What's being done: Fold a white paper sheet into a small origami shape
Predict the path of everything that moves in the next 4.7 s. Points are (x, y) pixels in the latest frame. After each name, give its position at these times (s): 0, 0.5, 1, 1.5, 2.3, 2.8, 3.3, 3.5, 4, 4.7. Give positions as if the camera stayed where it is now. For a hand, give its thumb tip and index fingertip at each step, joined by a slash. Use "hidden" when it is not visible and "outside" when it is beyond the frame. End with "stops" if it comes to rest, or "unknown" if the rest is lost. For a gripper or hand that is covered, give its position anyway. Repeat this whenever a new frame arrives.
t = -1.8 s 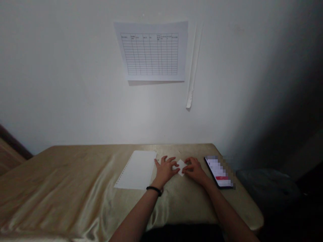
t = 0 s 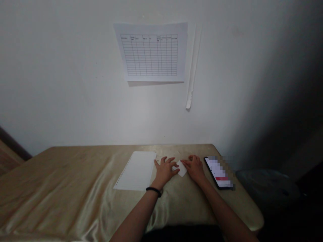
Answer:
right hand: (184, 163)/(182, 160) (184, 170)/(184, 171) (184, 164)/(181, 162) (185, 167)/(183, 167) (184, 171)/(183, 172) (184, 173)/(184, 174) (184, 173)/(183, 173) (184, 168)/(182, 168) (184, 164)/(181, 160) (184, 170)/(183, 160)

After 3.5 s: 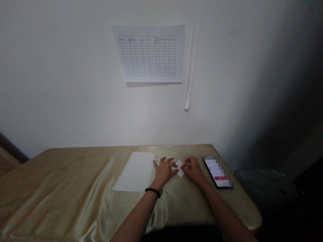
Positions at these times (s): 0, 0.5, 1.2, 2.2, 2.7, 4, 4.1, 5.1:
small folded white paper: (180, 169) (180, 169) (179, 168) (185, 160) (181, 165) (179, 166) stops
left hand: (177, 171)/(177, 168) (177, 170)/(177, 168) (176, 169)/(176, 163) (176, 168)/(174, 157) (178, 170)/(180, 167) (175, 168)/(176, 167) (175, 168)/(176, 165) (177, 167)/(176, 169)
right hand: (183, 168)/(182, 168) (183, 164)/(180, 160) (183, 170)/(182, 161) (189, 162)/(187, 160) (188, 169)/(182, 169) (186, 166)/(185, 168) (186, 166)/(185, 166) (183, 167)/(183, 169)

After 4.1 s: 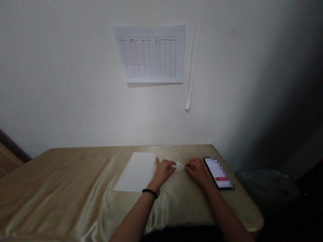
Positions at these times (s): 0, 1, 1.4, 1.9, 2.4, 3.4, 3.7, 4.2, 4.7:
left hand: (175, 168)/(177, 166) (178, 168)/(176, 169) (177, 167)/(178, 166) (178, 168)/(181, 167) (178, 168)/(181, 167) (181, 173)/(182, 168) stops

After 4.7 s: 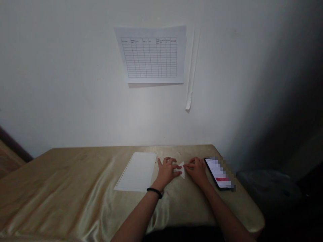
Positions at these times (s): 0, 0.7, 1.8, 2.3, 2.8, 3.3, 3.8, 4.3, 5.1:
right hand: (186, 166)/(185, 165) (186, 164)/(185, 163) (186, 169)/(185, 169) (186, 172)/(185, 172) (186, 173)/(185, 173) (186, 175)/(186, 175) (186, 174)/(186, 174) (185, 176)/(187, 176) (186, 178)/(186, 177)

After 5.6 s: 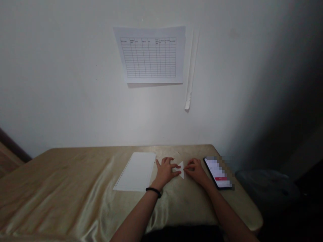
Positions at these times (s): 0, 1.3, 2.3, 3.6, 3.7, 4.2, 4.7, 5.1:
small folded white paper: (181, 169) (181, 170) (181, 169) (179, 168) (180, 168) (179, 167) (180, 165) (180, 163)
left hand: (181, 173)/(180, 167) (180, 173)/(180, 168) (180, 173)/(180, 168) (179, 173)/(178, 164) (179, 173)/(178, 164) (178, 170)/(177, 161) (179, 168)/(181, 164) (180, 166)/(180, 162)
right hand: (185, 169)/(185, 169) (185, 163)/(185, 163) (185, 166)/(184, 166) (186, 168)/(183, 162) (185, 169)/(182, 162) (184, 167)/(182, 159) (183, 166)/(181, 161) (182, 165)/(180, 162)

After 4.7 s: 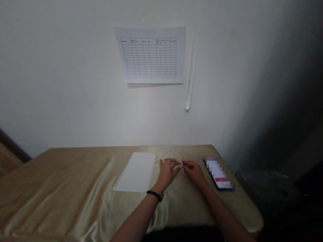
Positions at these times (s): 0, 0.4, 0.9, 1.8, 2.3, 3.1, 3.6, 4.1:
left hand: (179, 168)/(181, 164) (180, 167)/(180, 163) (181, 167)/(181, 164) (178, 169)/(180, 162) (175, 169)/(177, 167) (176, 172)/(176, 173) stops
right hand: (183, 166)/(182, 162) (182, 165)/(181, 162) (182, 165)/(181, 163) (184, 166)/(183, 162) (186, 168)/(183, 166) (187, 173)/(183, 173) (184, 173)/(182, 174) (185, 171)/(183, 169)

